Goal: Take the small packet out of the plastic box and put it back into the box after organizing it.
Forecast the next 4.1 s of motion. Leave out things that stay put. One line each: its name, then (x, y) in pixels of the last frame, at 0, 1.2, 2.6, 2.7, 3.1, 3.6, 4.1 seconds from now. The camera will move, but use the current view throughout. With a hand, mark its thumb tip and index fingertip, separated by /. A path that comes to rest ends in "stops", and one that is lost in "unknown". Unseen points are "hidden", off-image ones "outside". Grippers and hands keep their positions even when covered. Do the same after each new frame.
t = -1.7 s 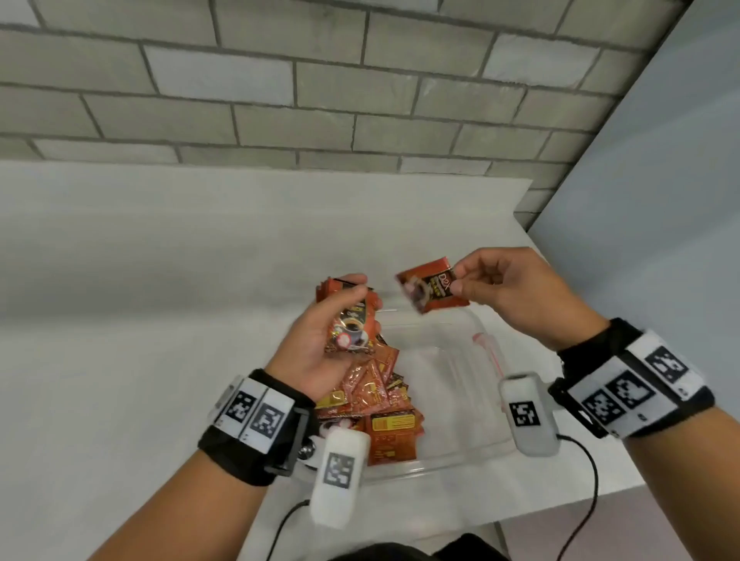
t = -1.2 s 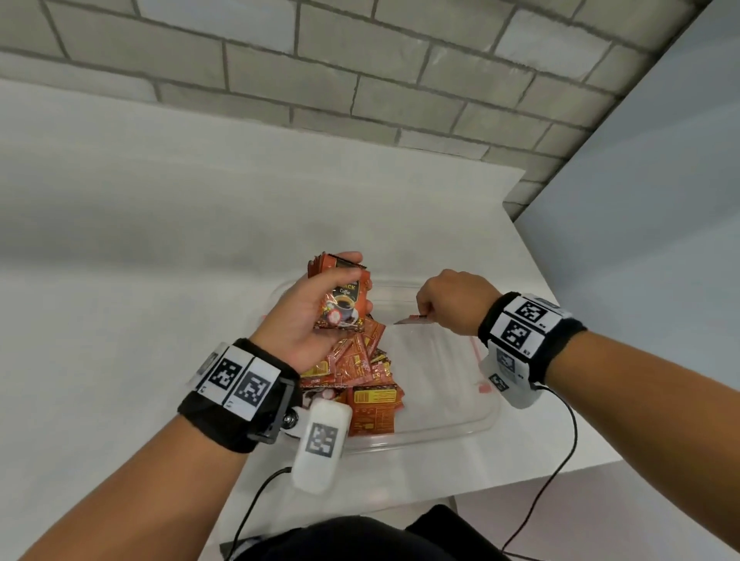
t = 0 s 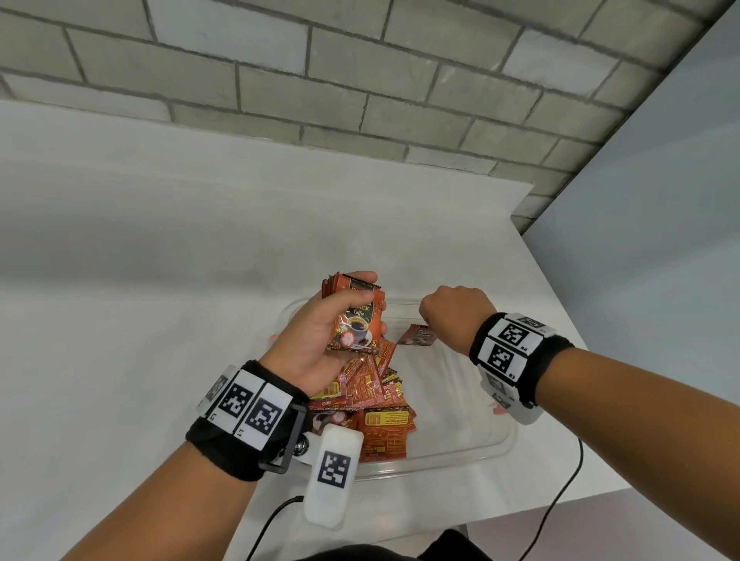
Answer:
stack of orange coffee packets: (353, 312) (354, 309) (349, 306) (348, 306) (351, 309) (380, 321) (362, 309)
small orange coffee packet: (357, 319) (407, 315) (417, 333) (417, 333) (419, 333) hidden hidden
small orange coffee packet: hidden (360, 310) (351, 309) (351, 309) (360, 309) (402, 326) (399, 313)
left hand: (372, 296)/(382, 276) (373, 276)/(385, 270) (365, 281)/(377, 271) (363, 280)/(375, 271) (365, 296)/(377, 275) (402, 297)/(417, 301) (393, 311)/(399, 275)
right hand: (439, 314)/(444, 321) (418, 293)/(406, 281) (440, 312)/(439, 319) (438, 312)/(442, 318) (429, 308)/(436, 312) (418, 314)/(412, 293) (413, 334)/(416, 322)

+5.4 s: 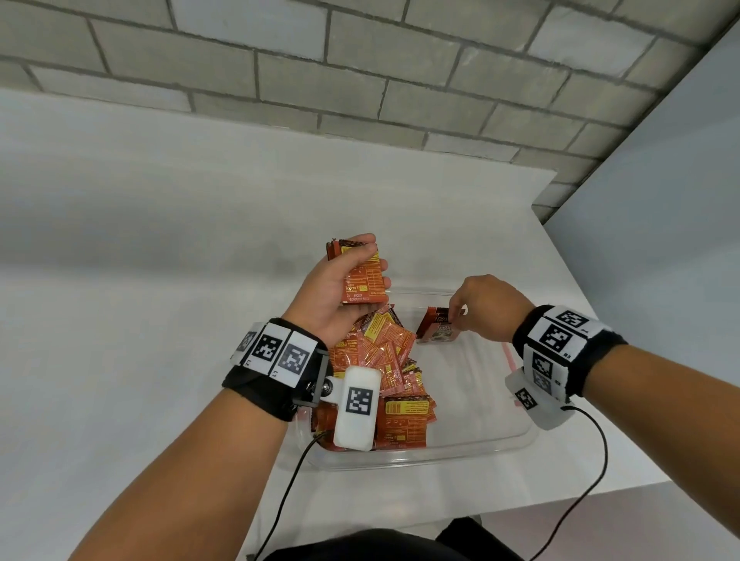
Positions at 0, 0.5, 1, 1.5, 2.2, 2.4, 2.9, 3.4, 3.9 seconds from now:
stack of orange coffee packets: (360, 272) (362, 273) (363, 273) (365, 272) (399, 286) (393, 284) (398, 288) (378, 286) (373, 285)
small orange coffee packet: (363, 275) (365, 276) (366, 277) (368, 275) (463, 255) (433, 287) (447, 306) (441, 327) (438, 328)
small orange coffee packet: hidden hidden hidden hidden (404, 288) (393, 284) (401, 291) (382, 290) (376, 289)
left hand: (377, 247)/(381, 238) (379, 250)/(384, 238) (381, 251)/(385, 240) (369, 250)/(382, 242) (414, 244)/(428, 256) (429, 280)/(432, 253) (432, 279)/(433, 257) (399, 262)/(401, 250) (394, 261)/(396, 251)
right hand: (453, 322)/(449, 321) (457, 313)/(455, 317) (460, 307)/(467, 311) (451, 313)/(471, 304) (472, 271)/(484, 266) (444, 318)/(447, 303) (456, 292)/(447, 272) (465, 329)/(458, 329) (458, 319)/(450, 323)

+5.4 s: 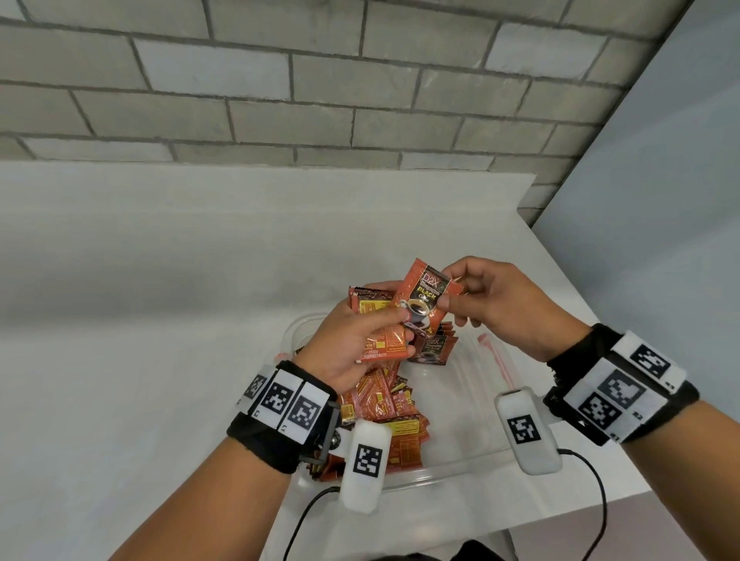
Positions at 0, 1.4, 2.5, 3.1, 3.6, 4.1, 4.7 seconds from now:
stack of orange coffee packets: (380, 325) (340, 320) (365, 324) (377, 322) (353, 319) stops
small orange coffee packet: (424, 297) (428, 346) (430, 351) hidden hidden hidden hidden
small orange coffee packet: (383, 329) (342, 323) (401, 321) (412, 334) (440, 350) (430, 349) (430, 350)
left hand: (413, 315)/(415, 289) (358, 286)/(362, 288) (392, 296)/(404, 301) (409, 326)/(414, 297) (370, 294)/(371, 287) (363, 291)/(368, 284) (363, 292)/(368, 283)
right hand: (436, 301)/(435, 287) (445, 342)/(443, 343) (413, 311)/(418, 297) (422, 308)/(411, 278) (456, 346)/(452, 343) (448, 346)/(441, 344) (451, 344)/(444, 342)

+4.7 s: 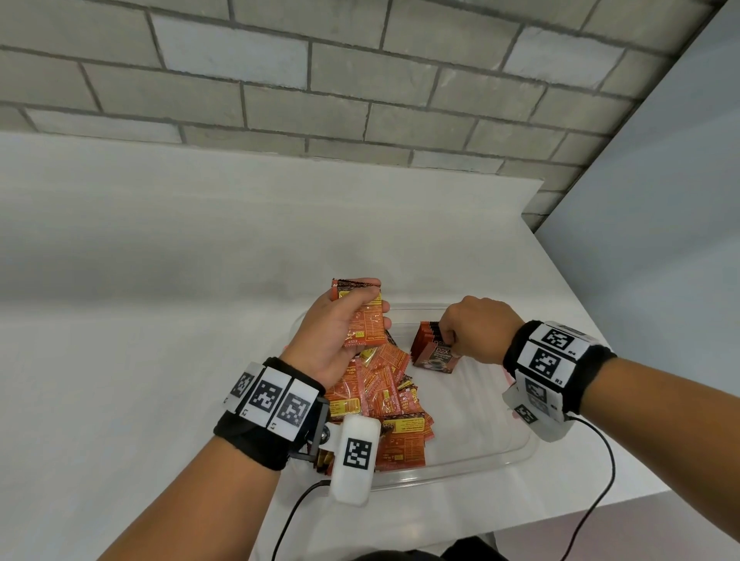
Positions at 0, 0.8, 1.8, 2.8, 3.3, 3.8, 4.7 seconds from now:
stack of orange coffee packets: (361, 313) (390, 329) (403, 327) (369, 314) (362, 319) (365, 322) hidden
small orange coffee packet: (364, 317) (404, 333) (437, 334) (442, 354) (435, 353) (435, 353) (446, 362)
small orange coffee packet: hidden hidden (401, 324) (369, 314) (362, 319) (365, 322) (412, 336)
left hand: (377, 288)/(381, 279) (415, 322)/(413, 303) (432, 335)/(432, 312) (395, 295)/(397, 283) (386, 300)/(389, 287) (391, 304)/(396, 290) (420, 324)/(426, 316)
right hand: (457, 344)/(450, 342) (444, 305)/(440, 299) (442, 312)/(432, 298) (463, 360)/(460, 357) (455, 352)/(454, 354) (453, 348)/(451, 348) (430, 320)/(425, 306)

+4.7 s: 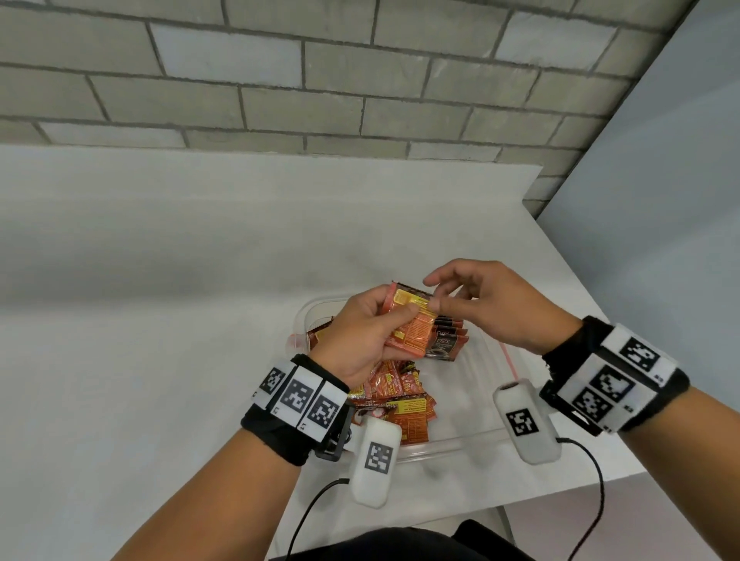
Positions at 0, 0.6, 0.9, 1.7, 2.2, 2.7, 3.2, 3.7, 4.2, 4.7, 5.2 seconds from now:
small orange coffee packet: (409, 319) (431, 302) (462, 312) (437, 336) (441, 339) (443, 340) (443, 341) hidden hidden hidden hidden
loose bunch of orange coffee packets: hidden hidden hidden hidden hidden hidden hidden (359, 365) (342, 375) (344, 366) (375, 377)
left hand: (417, 307)/(422, 300) (432, 301)/(437, 286) (452, 283)/(450, 290) (434, 277)/(416, 299) (431, 287)/(422, 303) (433, 286)/(433, 303) (427, 284)/(424, 300) (302, 296)/(308, 290) (306, 333)/(307, 305) stops
right hand: (426, 302)/(421, 290) (455, 304)/(449, 284) (476, 299)/(467, 296) (452, 335)/(451, 335) (452, 332)/(450, 327) (455, 332)/(454, 324) (458, 330)/(460, 323) (391, 352)/(396, 323) (335, 379)/(334, 338) (334, 365)/(342, 362) (369, 382)/(363, 374)

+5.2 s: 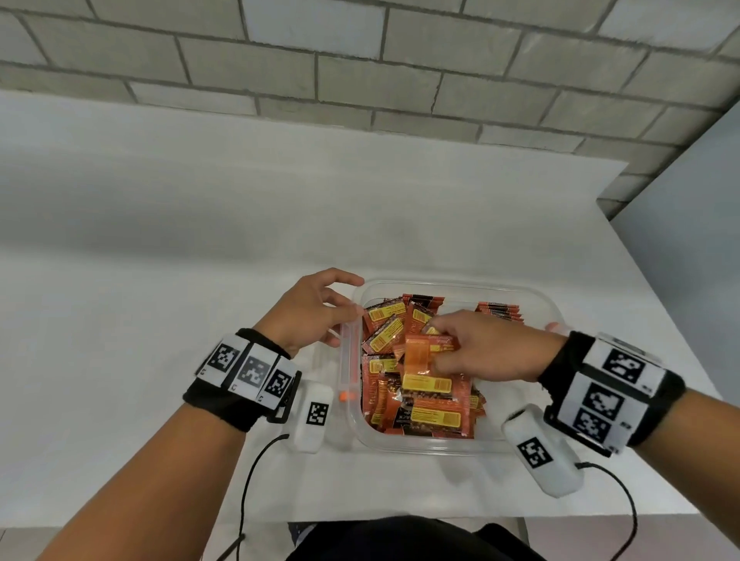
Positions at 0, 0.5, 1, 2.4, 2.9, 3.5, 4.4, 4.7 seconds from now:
loose bunch of orange coffee packets: (428, 365) (420, 388) (447, 329) (408, 285) (427, 272) (454, 271) (460, 282) (459, 280)
small orange coffee packet: hidden hidden hidden (468, 354) (527, 277) (514, 275) (523, 274) (533, 271)
left hand: (364, 309)/(366, 283) (363, 308)/(366, 283) (370, 260)/(362, 245) (423, 294)/(429, 271) (451, 286)/(458, 263) (487, 283)/(490, 265) (482, 285)/(488, 272) (457, 267)/(480, 273)
right hand: (424, 369)/(418, 360) (411, 385)/(412, 374) (441, 317)/(441, 309) (487, 378)/(511, 382) (524, 283)/(519, 234) (504, 279)/(487, 266) (514, 274)/(499, 259) (525, 271)/(507, 255)

